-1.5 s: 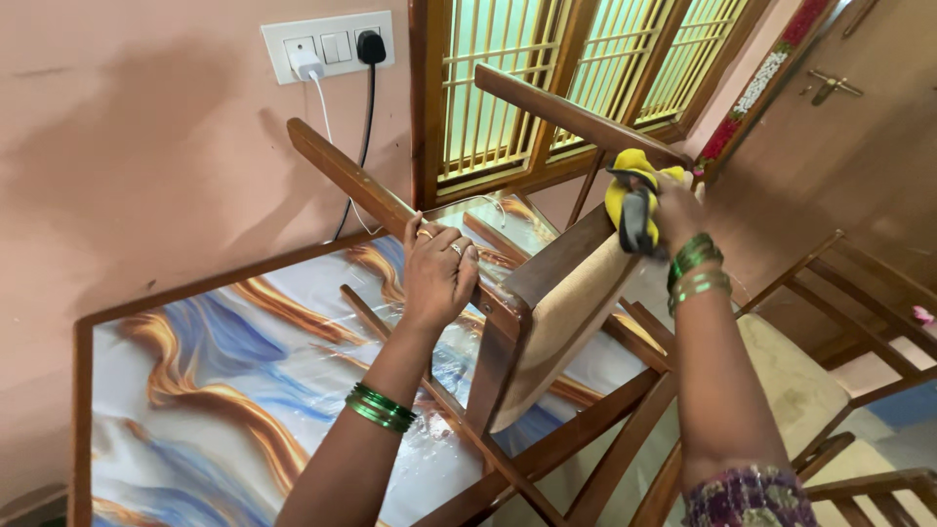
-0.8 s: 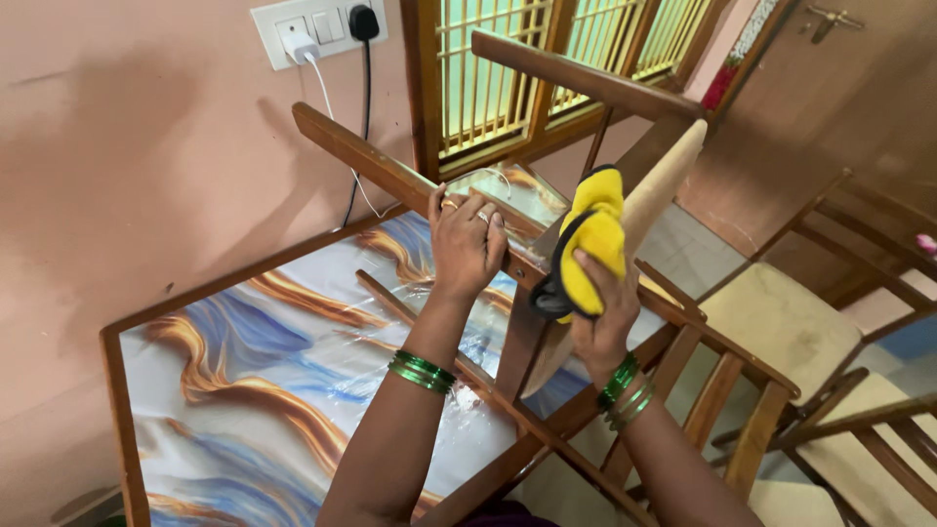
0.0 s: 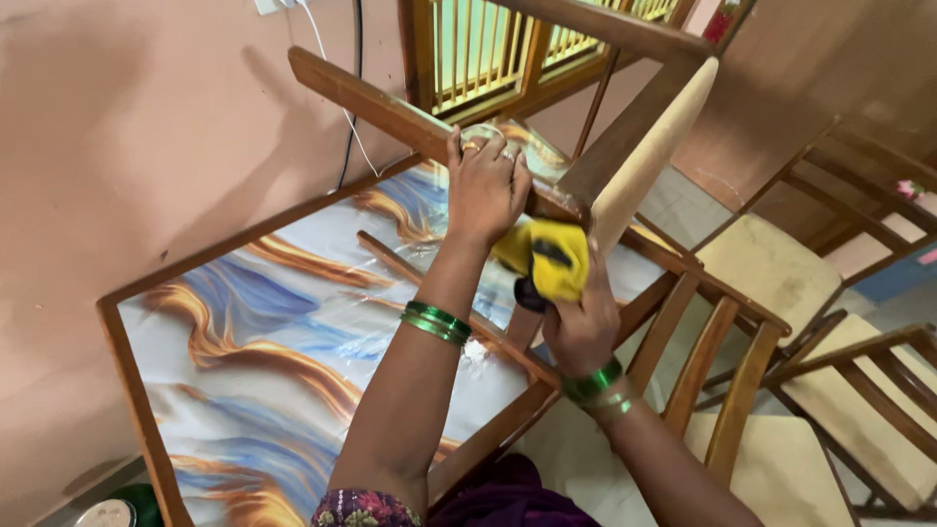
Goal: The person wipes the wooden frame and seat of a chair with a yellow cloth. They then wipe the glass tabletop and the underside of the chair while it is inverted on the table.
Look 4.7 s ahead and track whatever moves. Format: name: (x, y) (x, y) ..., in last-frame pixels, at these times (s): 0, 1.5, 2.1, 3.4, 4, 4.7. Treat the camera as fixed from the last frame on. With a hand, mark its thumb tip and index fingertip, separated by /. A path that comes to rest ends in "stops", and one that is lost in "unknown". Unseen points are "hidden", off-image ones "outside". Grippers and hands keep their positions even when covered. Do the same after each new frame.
wooden chair with beige seat: (593, 227) (606, 212) (599, 213) (608, 195) (606, 195) (618, 186)
yellow and grey cloth: (545, 261) (653, 223) (590, 295) (585, 302) (618, 229) (715, 66)
left hand: (521, 159)/(519, 157) (511, 159)/(482, 165) (495, 156)/(484, 148) (506, 165)/(481, 161) (508, 162)/(491, 163) (514, 162)/(493, 162)
right hand: (554, 294)/(553, 284) (656, 235)/(687, 202) (572, 322)/(566, 305) (595, 293)/(598, 272) (604, 249)/(621, 224) (693, 107)/(689, 94)

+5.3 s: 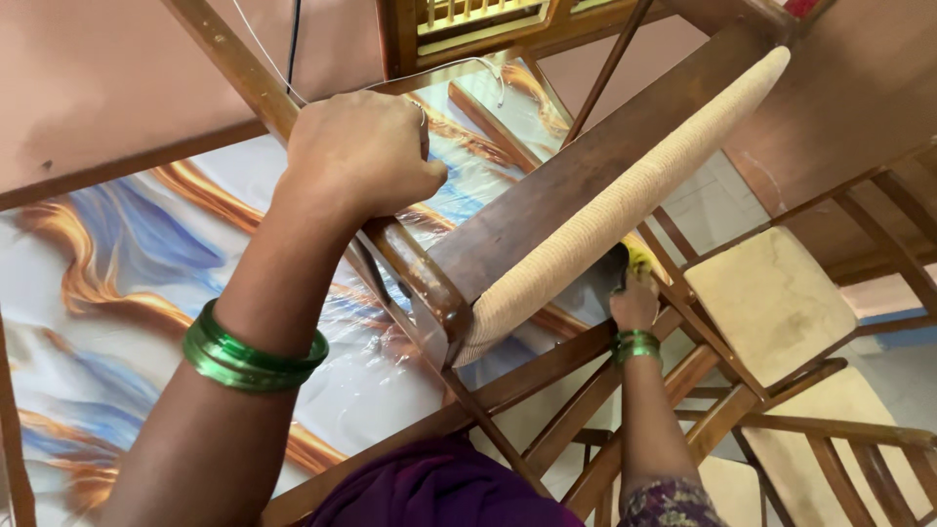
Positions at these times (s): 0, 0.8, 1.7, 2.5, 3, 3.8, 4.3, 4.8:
wooden chair with beige seat: (586, 234) (555, 296) (584, 342) (598, 325) (586, 284) (620, 310) (626, 306) (632, 309)
yellow and grey cloth: (624, 266) (580, 383) (392, 446) (449, 262) (446, 324) (399, 280) (436, 277) (342, 122)
left hand: (427, 171)/(404, 164) (456, 131)/(438, 159) (366, 417)/(374, 373) (438, 263)/(433, 246) (437, 305)/(424, 281) (403, 313)/(405, 286) (432, 291)/(470, 219) (383, 163)/(362, 107)
right hand: (613, 288)/(625, 264) (612, 390)/(606, 382) (412, 495)/(406, 447) (459, 271)/(488, 240) (472, 255)/(495, 224) (498, 254)/(492, 229) (572, 239)/(564, 194) (560, 242)/(546, 220)

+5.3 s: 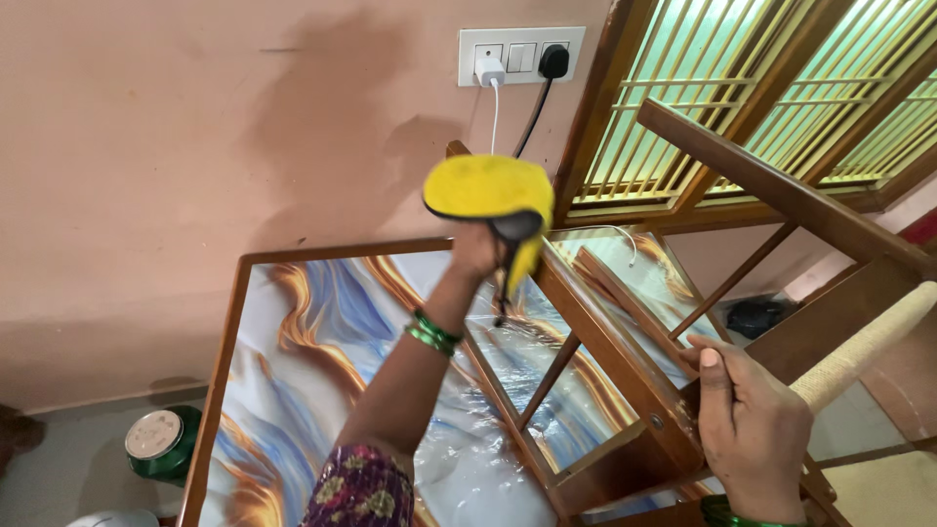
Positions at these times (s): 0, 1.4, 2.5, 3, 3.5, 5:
wooden chair with beige seat: (739, 384) (731, 390) (696, 398) (696, 420) (686, 437) (678, 374)
yellow and grey cloth: (495, 205) (486, 336) (458, 321) (370, 339) (377, 372) (431, 456)
left hand: (512, 226)/(507, 196) (497, 339)/(495, 332) (464, 372)/(486, 349) (369, 371)/(369, 372) (399, 412)/(391, 381) (450, 465)/(429, 462)
right hand: (709, 347)/(699, 336) (704, 346)/(694, 343) (749, 377)/(734, 368) (731, 351)/(711, 354) (715, 347)/(701, 349) outside

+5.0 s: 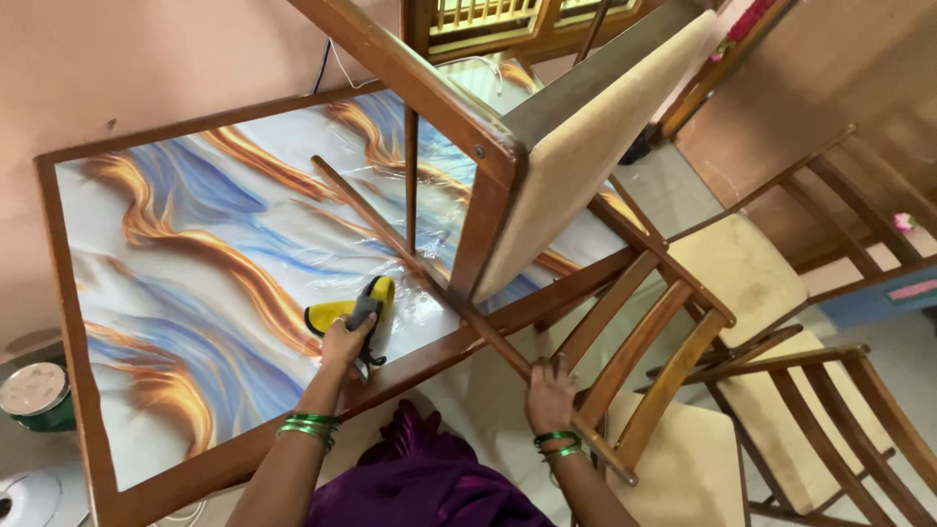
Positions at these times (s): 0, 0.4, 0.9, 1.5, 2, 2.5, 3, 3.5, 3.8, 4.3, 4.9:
wooden chair with beige seat: (564, 190) (557, 178) (564, 173) (609, 201) (590, 164) (553, 227) (543, 283) (526, 268) (515, 255) (487, 250) (502, 258)
yellow and grey cloth: (356, 315) (369, 325) (368, 325) (382, 222) (323, 173) (415, 88) (638, 97) (531, 210) (504, 274) (593, 286) (574, 307)
left hand: (375, 316)/(356, 323) (389, 329)/(367, 335) (378, 322)/(375, 332) (349, 227)/(372, 211) (298, 186)/(318, 162) (399, 66)/(422, 50) (722, 170)/(693, 114) (541, 255)/(507, 236) (482, 315)/(473, 288) (563, 286)/(558, 278) (581, 334)/(560, 280)
right hand: (536, 383)/(538, 360) (509, 371)/(521, 357) (519, 388)/(524, 374) (601, 444)/(602, 403) (650, 395)/(676, 362) (653, 415)/(669, 387) (651, 369)/(665, 346) (642, 372)/(646, 356) (629, 326)/(639, 300) (622, 301)/(623, 285) (559, 330)/(571, 296)

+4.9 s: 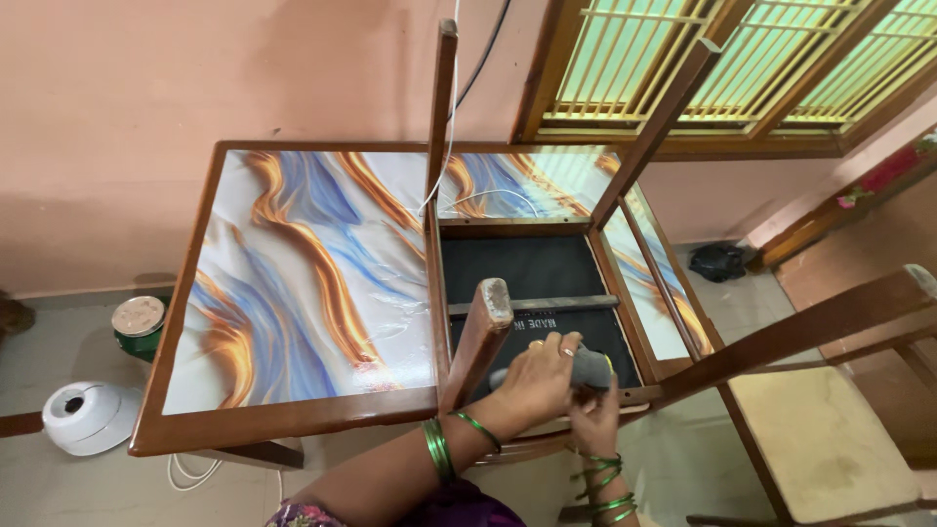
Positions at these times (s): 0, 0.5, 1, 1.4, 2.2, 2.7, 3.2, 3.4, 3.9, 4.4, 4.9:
wooden chair with beige seat: (533, 306) (538, 299) (532, 302) (536, 308) (533, 299) (514, 287) (525, 292) (532, 286) (528, 286) (523, 290) (521, 295)
yellow and grey cloth: (586, 369) (561, 366) (507, 373) (507, 382) (510, 369) (609, 307) (557, 322) (467, 328) (605, 343) (608, 345) (500, 331)
white charging cable: (436, 187) (436, 187) (428, 197) (442, 175) (358, 125) (424, 137) stops
left hand: (581, 393)/(575, 336) (401, 258)/(400, 267) (434, 215)/(426, 193) (430, 194)/(423, 197) (401, 174)/(360, 146) (449, 242)/(420, 206) (434, 245)/(420, 206) (435, 243)/(421, 206) (442, 242)/(424, 203) (442, 245)/(419, 206) (440, 252)/(418, 209)
right hand: (569, 390)/(590, 360) (565, 359)/(581, 336) (519, 367)/(528, 350) (524, 374)/(540, 363) (527, 368)/(540, 362) (620, 327)/(630, 317) (537, 334)/(548, 314) (467, 372)/(457, 351) (587, 339)/(592, 337) (600, 349)/(607, 340) (502, 359)/(484, 337)

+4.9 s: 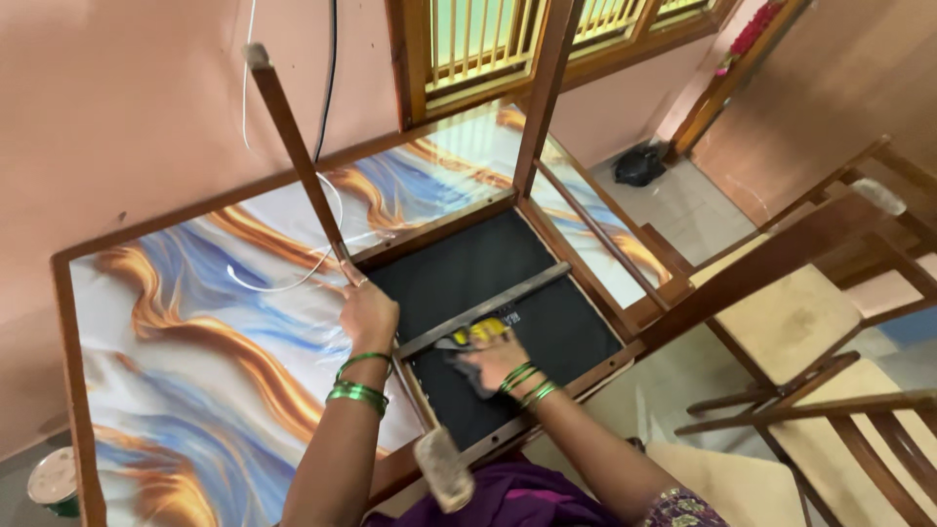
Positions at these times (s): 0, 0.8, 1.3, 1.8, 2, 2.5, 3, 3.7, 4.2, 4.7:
yellow and grey cloth: (474, 346) (453, 376) (517, 345) (580, 310) (519, 350) (541, 238) (451, 264) (399, 285) (516, 221) (441, 283)
right hand: (487, 374)/(460, 359) (466, 398)/(457, 387) (506, 371)/(512, 352) (564, 344)/(575, 312) (515, 384)/(508, 369) (528, 265)/(532, 232) (470, 283)/(468, 282) (397, 323)/(381, 302) (504, 247)/(513, 225) (458, 273)/(441, 266)

